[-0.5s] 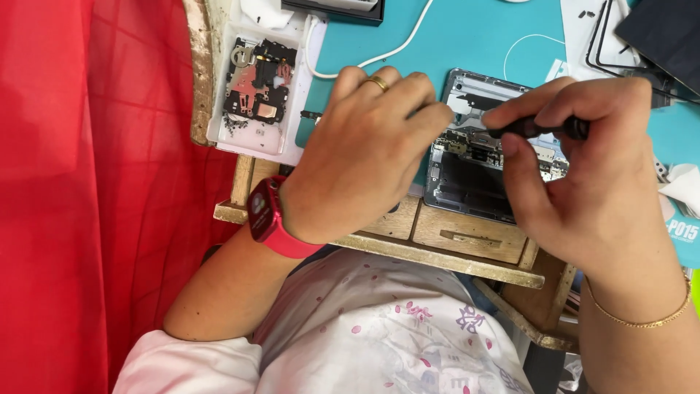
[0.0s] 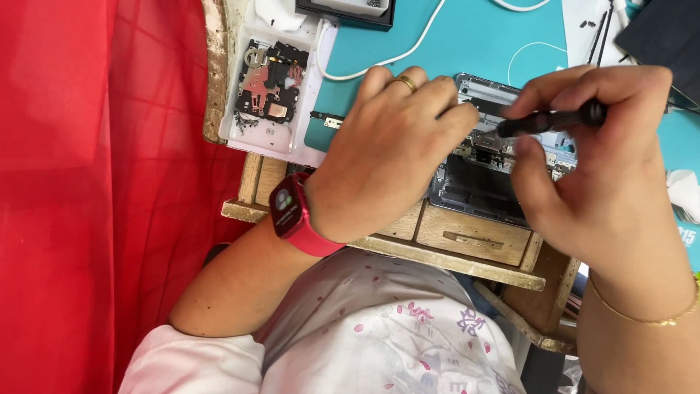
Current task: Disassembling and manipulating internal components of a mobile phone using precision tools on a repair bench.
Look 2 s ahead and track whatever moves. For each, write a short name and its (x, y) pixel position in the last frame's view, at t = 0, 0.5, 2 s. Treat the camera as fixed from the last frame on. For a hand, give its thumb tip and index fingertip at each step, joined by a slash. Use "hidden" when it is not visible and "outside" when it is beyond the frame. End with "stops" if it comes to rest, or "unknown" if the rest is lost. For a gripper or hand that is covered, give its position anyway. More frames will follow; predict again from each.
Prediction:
left hand: (441, 120)/(450, 132) (458, 119)/(479, 119) (315, 165)/(354, 141)
right hand: (533, 138)/(578, 106) (546, 142)/(590, 114) (669, 269)/(682, 236)

